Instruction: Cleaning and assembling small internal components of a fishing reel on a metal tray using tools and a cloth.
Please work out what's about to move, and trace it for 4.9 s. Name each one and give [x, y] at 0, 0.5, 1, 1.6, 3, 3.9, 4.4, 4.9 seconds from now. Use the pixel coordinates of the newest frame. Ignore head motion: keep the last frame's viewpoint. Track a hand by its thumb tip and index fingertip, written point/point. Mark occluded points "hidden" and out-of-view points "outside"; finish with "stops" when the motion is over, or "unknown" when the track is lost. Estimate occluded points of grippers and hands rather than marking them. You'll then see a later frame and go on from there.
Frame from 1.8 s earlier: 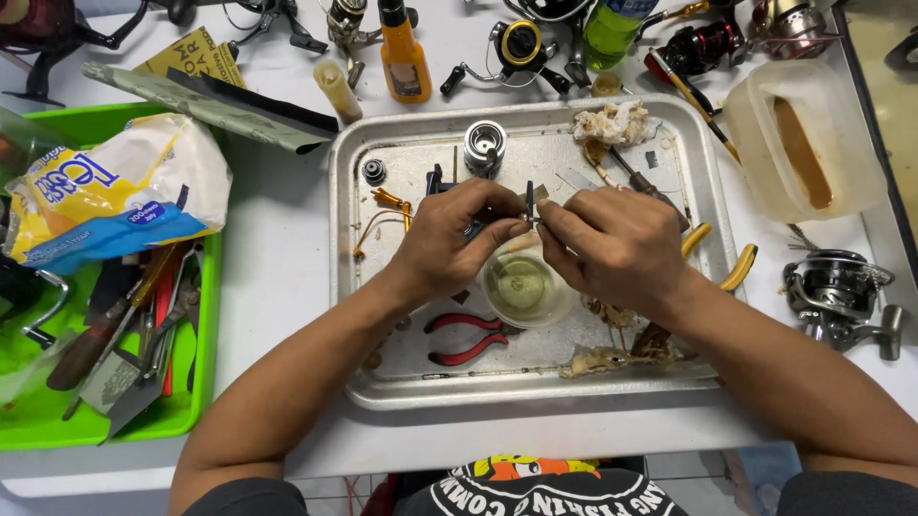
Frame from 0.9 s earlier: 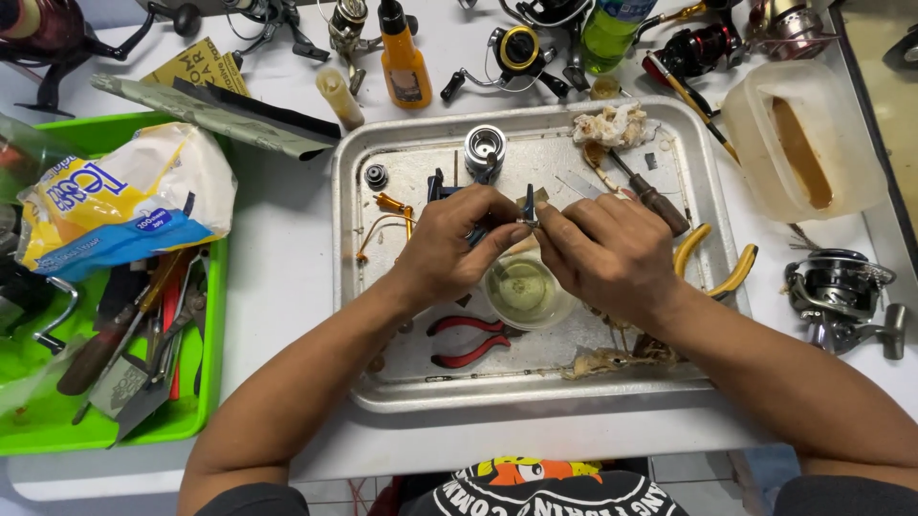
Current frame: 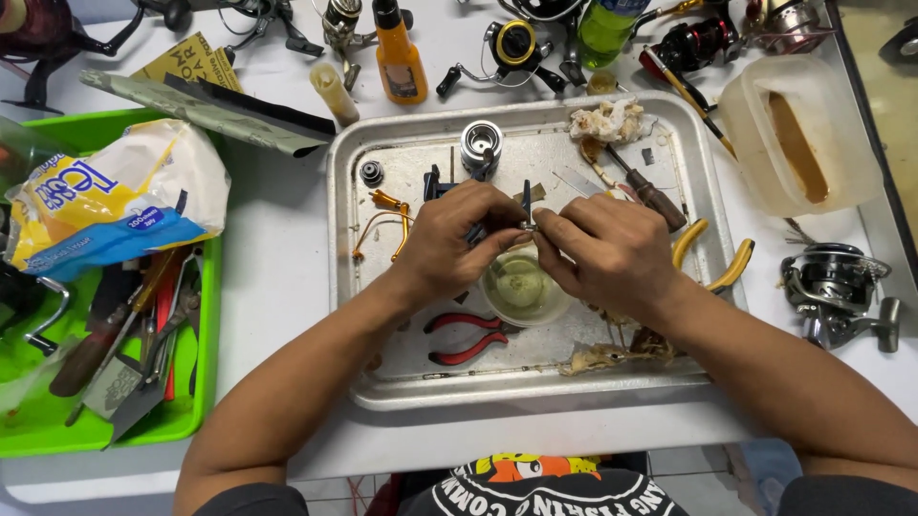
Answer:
small metal ring bearing: [526, 226] [526, 223] [537, 248] hidden [525, 239] [527, 228] [532, 245] [538, 262]
brown-stained shredded tissue: [607, 348] [607, 348] [607, 348] [607, 348] [607, 348] [607, 348] [607, 327] [609, 275]
left hand: [529, 230]/[529, 214] [526, 228]/[525, 227] [530, 245]/[540, 242] [526, 232]/[522, 254] [534, 251]/[524, 246] [532, 239]/[527, 220] [540, 262]/[527, 234] [551, 282]/[534, 252]
right hand: [533, 226]/[539, 222] [544, 212]/[545, 210] [548, 248]/[539, 254] [548, 221]/[552, 222] [552, 223]/[548, 222] [635, 224]/[658, 208] [607, 314]/[602, 297] [615, 273]/[607, 248]

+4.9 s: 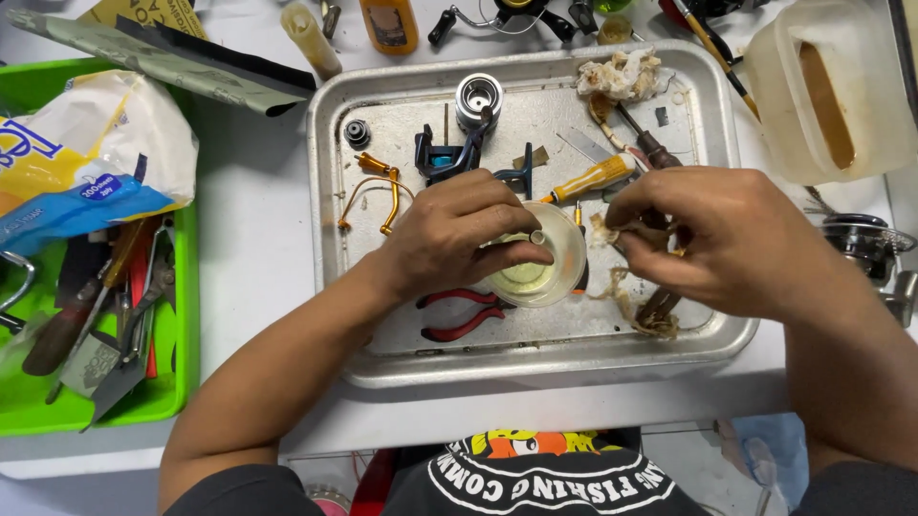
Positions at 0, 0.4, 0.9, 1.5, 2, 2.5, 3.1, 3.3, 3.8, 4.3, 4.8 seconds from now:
small metal ring bearing: [538, 238] [547, 259] [547, 263] [566, 245] [541, 228] [540, 211] [566, 277] [535, 292] [563, 340] hidden hidden
brown-stained shredded tissue: [624, 265] [592, 281] [573, 274] [615, 264] [599, 233] [554, 245] [634, 348] [611, 331] [630, 332] [630, 332] [630, 346]
crumpled white tissue: [620, 75] [620, 75] [620, 75] [620, 75] [620, 75] [620, 75] [620, 75] [620, 75] [610, 94] [614, 104] [614, 104]
left hand: [552, 259]/[533, 226] [562, 282]/[541, 248] [559, 283]/[545, 252] [578, 260]/[558, 241] [553, 238]/[533, 220] [552, 218]/[527, 209] [566, 283]/[547, 283] [536, 299]/[518, 292] [563, 349]/[564, 337] [579, 298]/[593, 278] [505, 287]/[509, 255]
right hand: [620, 249]/[614, 222] [586, 233]/[576, 240] [560, 278]/[557, 261] [595, 246]/[588, 222] [607, 218]/[615, 198] [567, 231]/[560, 203] [608, 295]/[597, 282] [635, 337]/[616, 310] [615, 100]/[622, 77] [622, 157]/[632, 96] [653, 346]/[627, 331]

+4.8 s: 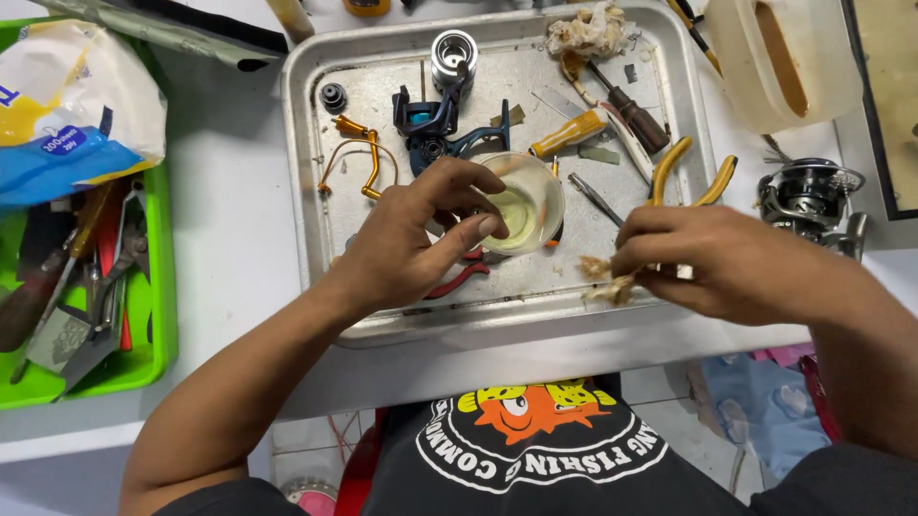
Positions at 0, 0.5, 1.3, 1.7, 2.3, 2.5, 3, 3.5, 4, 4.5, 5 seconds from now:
brown-stained shredded tissue: [614, 280] [616, 254] [600, 233] [618, 227] [626, 220] [666, 222] [635, 227] [603, 231] [603, 231] [603, 231] [593, 259]
yellow-handled long-nose pliers: [686, 189] [686, 189] [675, 245] [748, 239] [743, 237] [740, 246] [803, 215] [830, 154] [738, 109] [665, 131] [671, 140]
left hand: [492, 225]/[495, 193] [484, 219]/[491, 199] [485, 220]/[489, 199] [487, 217]/[491, 196] [557, 219]/[584, 231] [695, 247]/[694, 179] [647, 268]/[624, 236] [574, 202]/[577, 170] [519, 218]/[525, 192] [517, 232]/[523, 203] [511, 229]/[517, 202]
right hand: [636, 286]/[610, 274] [660, 290]/[623, 242] [701, 204]/[695, 207] [796, 232]/[751, 204] [841, 283]/[734, 226] [827, 256]/[738, 242] [828, 220]/[814, 199] [825, 202]/[820, 140] [726, 129]/[730, 71] [655, 159]/[690, 99] [612, 281]/[602, 261]

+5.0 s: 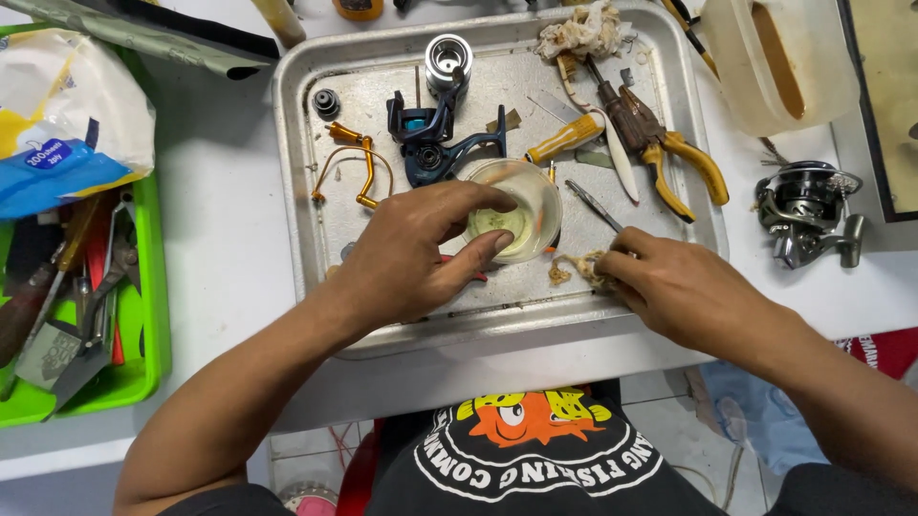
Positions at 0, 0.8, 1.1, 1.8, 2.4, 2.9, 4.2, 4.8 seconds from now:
brown-stained shredded tissue: [588, 268] [820, 75] hidden hidden [795, 33] stops
crumpled white tissue: [581, 33] [581, 33] [581, 33] outside [629, 209] [635, 201] [624, 230] [606, 217]
left hand: [505, 240]/[511, 213] [467, 227]/[496, 169] [442, 211]/[471, 168] [476, 159]/[490, 148] [591, 229]/[592, 216] [600, 207]/[601, 184] [581, 230]/[582, 188] [591, 237]/[576, 202]
right hand: [608, 287]/[598, 267] [803, 63]/[813, 46] [728, 13]/outside outside [617, 194]/[629, 160] [634, 228]/[612, 151] [603, 223]/[614, 197] [600, 212]/[606, 205]

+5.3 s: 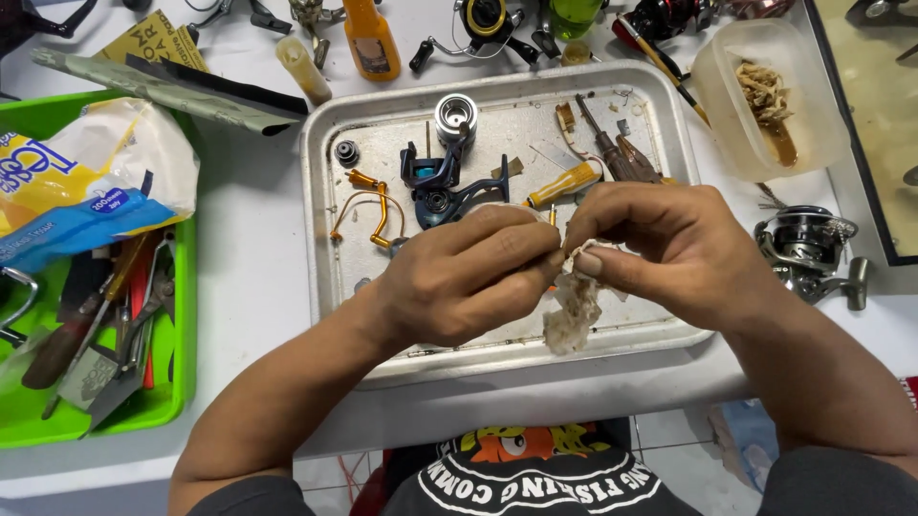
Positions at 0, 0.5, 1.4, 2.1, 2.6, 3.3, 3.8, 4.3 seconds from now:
small metal ring bearing: [562, 252] [560, 247] [552, 247] [553, 244] [552, 244] [556, 246] [561, 243] [538, 212]
crumpled white tissue: [574, 304] [592, 249] [575, 227] [588, 252] [578, 248] [571, 240] [581, 278] [593, 273]
left hand: [558, 264]/[542, 265] [557, 256]/[546, 253] [554, 265]/[541, 256] [545, 237]/[549, 230] [558, 260]/[548, 246] [557, 256]/[549, 259] [541, 231]/[544, 236] [529, 220]/[542, 215]
right hand: [580, 263]/[563, 249] [569, 259]/[585, 244] [569, 250]/[564, 239] [555, 257]/[566, 230] [570, 244]/[565, 237] [569, 259]/[570, 238] [582, 246]/[572, 234] [601, 283]/[606, 245]

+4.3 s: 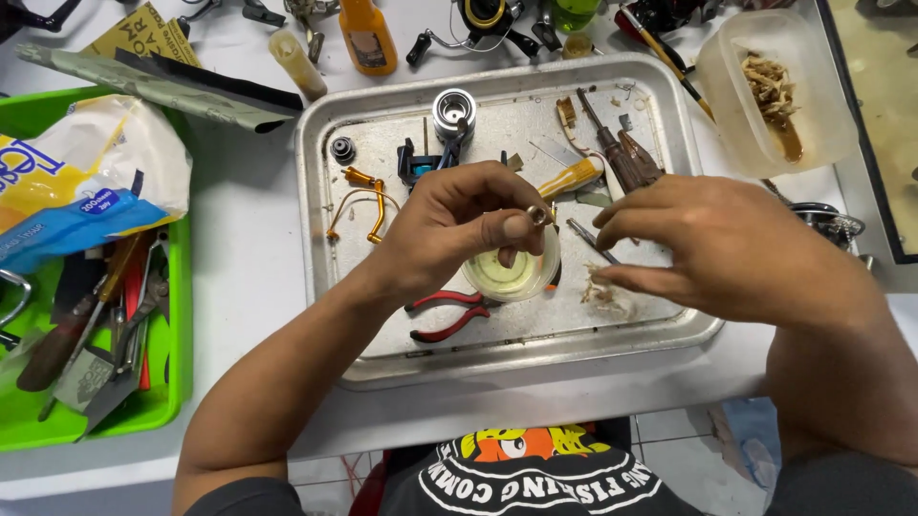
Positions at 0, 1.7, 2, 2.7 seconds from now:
small metal ring bearing: [538, 215] hidden [462, 145] [450, 138]
left hand: [528, 223]/[542, 217] [454, 143]/[457, 186] [444, 135]/[462, 154] [441, 154]/[466, 135]

